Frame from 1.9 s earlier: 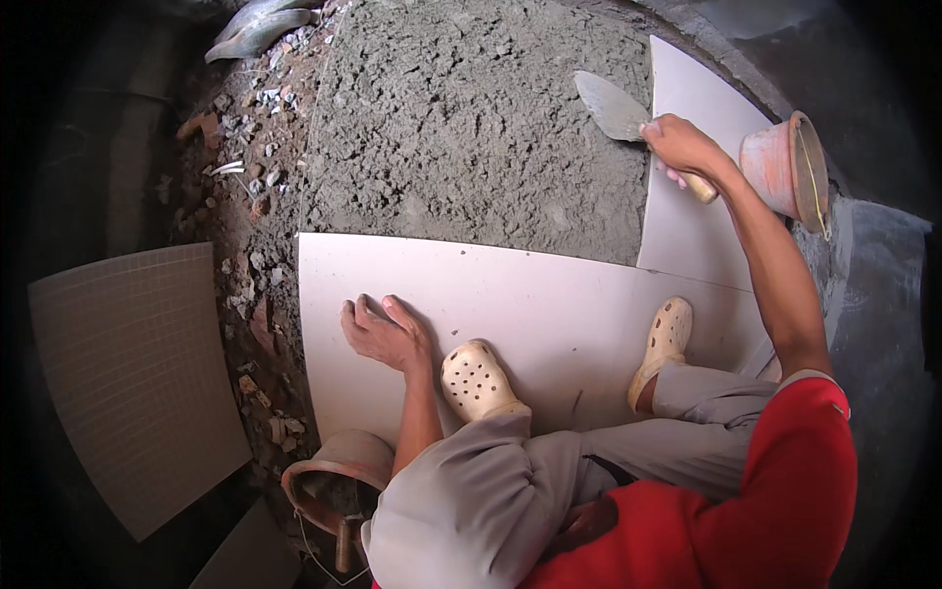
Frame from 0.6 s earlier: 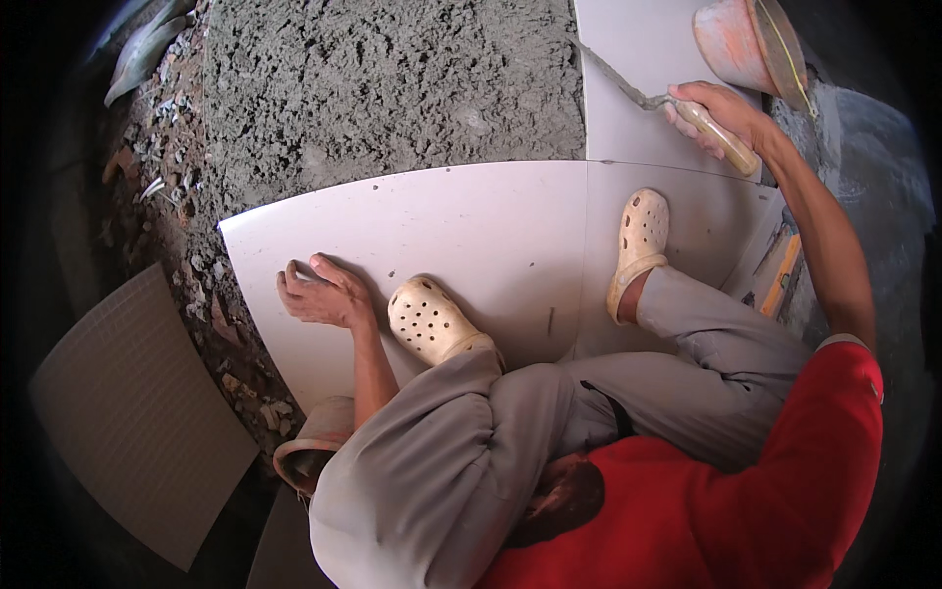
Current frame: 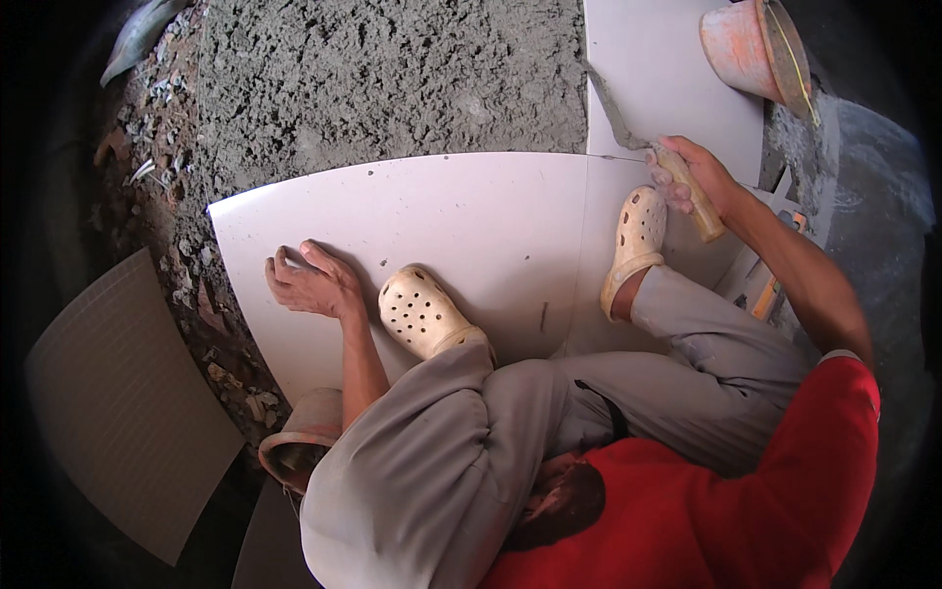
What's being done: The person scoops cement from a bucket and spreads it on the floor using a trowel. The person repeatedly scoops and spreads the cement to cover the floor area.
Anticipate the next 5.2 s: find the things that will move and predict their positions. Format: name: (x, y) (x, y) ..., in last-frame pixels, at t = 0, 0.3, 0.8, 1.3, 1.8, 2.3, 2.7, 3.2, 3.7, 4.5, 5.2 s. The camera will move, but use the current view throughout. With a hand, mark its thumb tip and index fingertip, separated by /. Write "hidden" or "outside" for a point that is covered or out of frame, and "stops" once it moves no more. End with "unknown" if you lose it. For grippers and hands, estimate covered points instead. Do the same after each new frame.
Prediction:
pointed trowel with light wooden handle: (630, 141) (615, 176) (603, 168) (527, 107) outside outside outside outside (599, 35) outside outside
right hand: (659, 138)/(651, 164) (638, 165)/(630, 192) (634, 186)/(646, 192) (576, 119)/(585, 111) (579, 10)/(596, 16) outside (563, 3)/(581, 15) outside (604, 24)/(598, 46) outside outside

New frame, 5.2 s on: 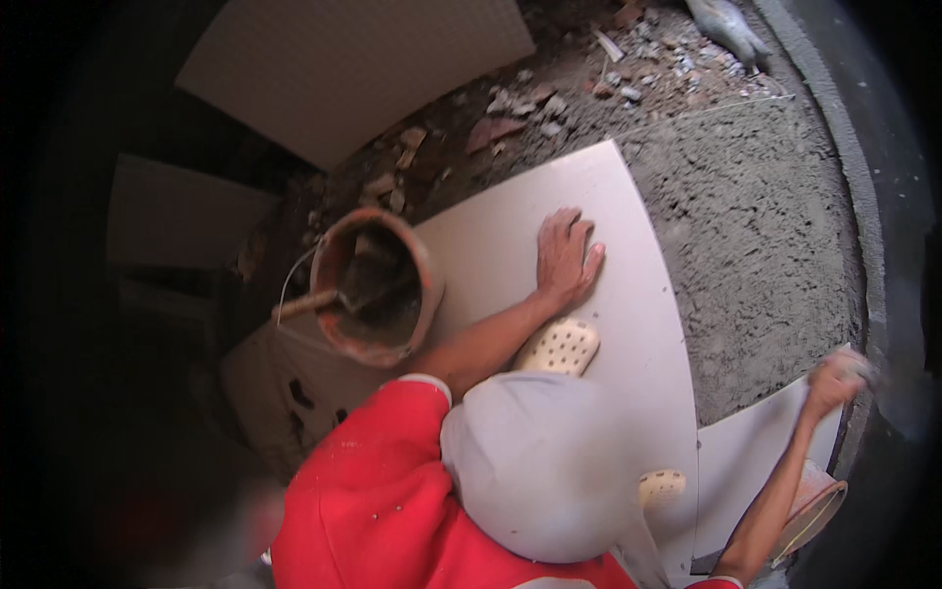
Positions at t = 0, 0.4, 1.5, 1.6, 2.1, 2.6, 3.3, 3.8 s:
pointed trowel with light wooden handle: (862, 368) (817, 361) (800, 249) (796, 268) (798, 302) (822, 289) (722, 57) (461, 27)
orange cement bucket with wire handle: (377, 287) (377, 287) (378, 277) (380, 280) (368, 265) (353, 155) (350, 172) (370, 159)
cement-coated trowel with dark handle: (341, 297) (341, 297) (291, 306) (294, 307) (327, 282) (332, 142) stops
flat rectangular plastering float: (371, 253) (371, 253) (376, 258) (373, 254) (359, 234) (377, 125) (364, 136) (372, 138)
left hand: (598, 248)/(589, 226) (502, 365)/(503, 369) (335, 286)/(328, 285) (338, 257)/(344, 258) (245, 213)/(268, 223) (276, 113)/(293, 106) (314, 106)/(334, 122) (397, 191)/(407, 185)
right hand: (841, 355)/(849, 357) (802, 366)/(812, 361) (785, 291)/(790, 277) (786, 302)/(791, 302) (793, 337)/(797, 340) (815, 351)/(819, 349) (809, 150)/(822, 152) (519, 65)/(538, 49)

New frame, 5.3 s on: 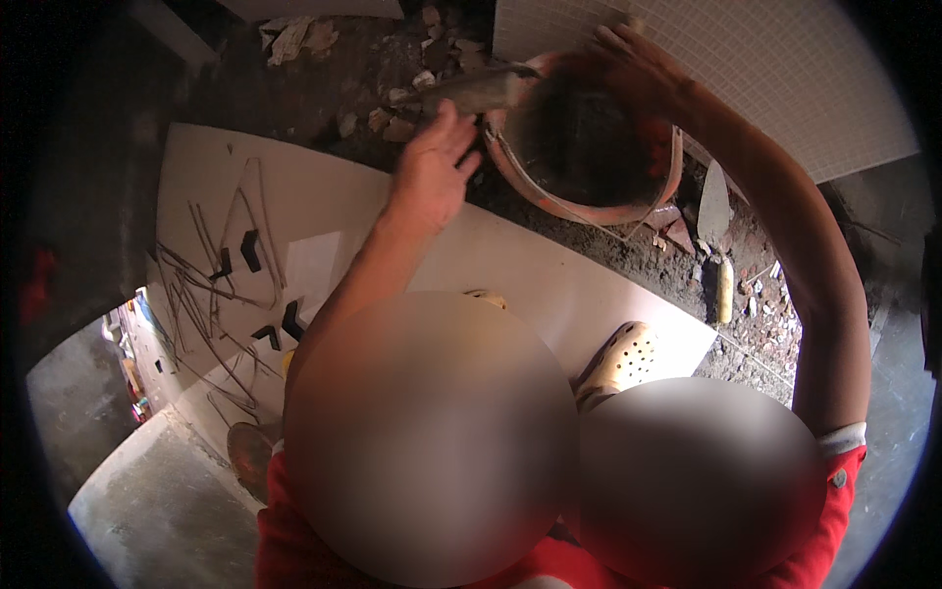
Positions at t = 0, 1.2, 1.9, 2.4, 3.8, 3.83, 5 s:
orange cement bucket with wire handle: (584, 140) (587, 142) (580, 151) (577, 147) (393, 42) (385, 41) (330, 47)
cement-coated trowel with dark handle: (618, 59) (680, 110) (648, 139) (603, 193) (726, 132) (723, 133) (718, 94)
flat rectangular plastering float: (468, 93) (543, 31) (540, 40) hidden (276, 50) (271, 55) (615, 45)
left hand: (442, 103)/(463, 104) (522, 32)/(489, 37) (522, 31)/(492, 46) (503, 23)/(475, 36) (286, 41)/(292, 56) (283, 46)/(288, 61) (632, 98)/(597, 37)
right hand: (603, 74)/(573, 55) (731, 158)/(721, 133) (679, 174)/(681, 176) (634, 221)/(634, 218) (769, 208)/(757, 190) (767, 209)/(754, 191) (683, 180)/(711, 150)

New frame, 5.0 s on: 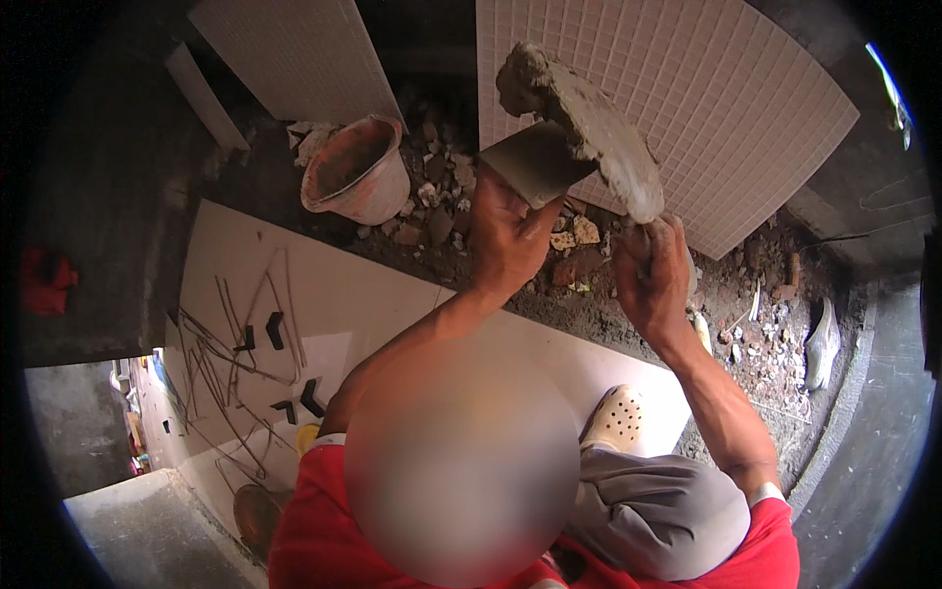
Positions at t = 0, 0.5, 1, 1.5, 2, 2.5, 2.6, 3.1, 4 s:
cement-coated trowel with dark handle: (626, 169) (629, 174) (648, 185) (612, 210) (639, 121) (620, 168) (619, 179) (690, 126) (674, 281)
flat rectangular plastering float: (539, 156) (546, 148) (542, 128) (489, 111) (536, 134) (525, 132) (519, 129) (518, 141) (488, 124)
left hand: (564, 191)/(533, 150) (570, 183)/(541, 132) (566, 163)/(536, 116) (525, 140)/(490, 106) (573, 162)/(532, 121) (564, 171)/(526, 110) (554, 160)/(517, 107) (553, 168)/(519, 131) (479, 165)/(457, 106)
right hand: (625, 247)/(638, 215) (609, 232)/(627, 206) (625, 240)/(647, 206) (620, 273)/(627, 243) (609, 222)/(627, 182) (573, 252)/(592, 214) (583, 264)/(595, 231) (681, 258)/(643, 245) (643, 310)/(637, 288)

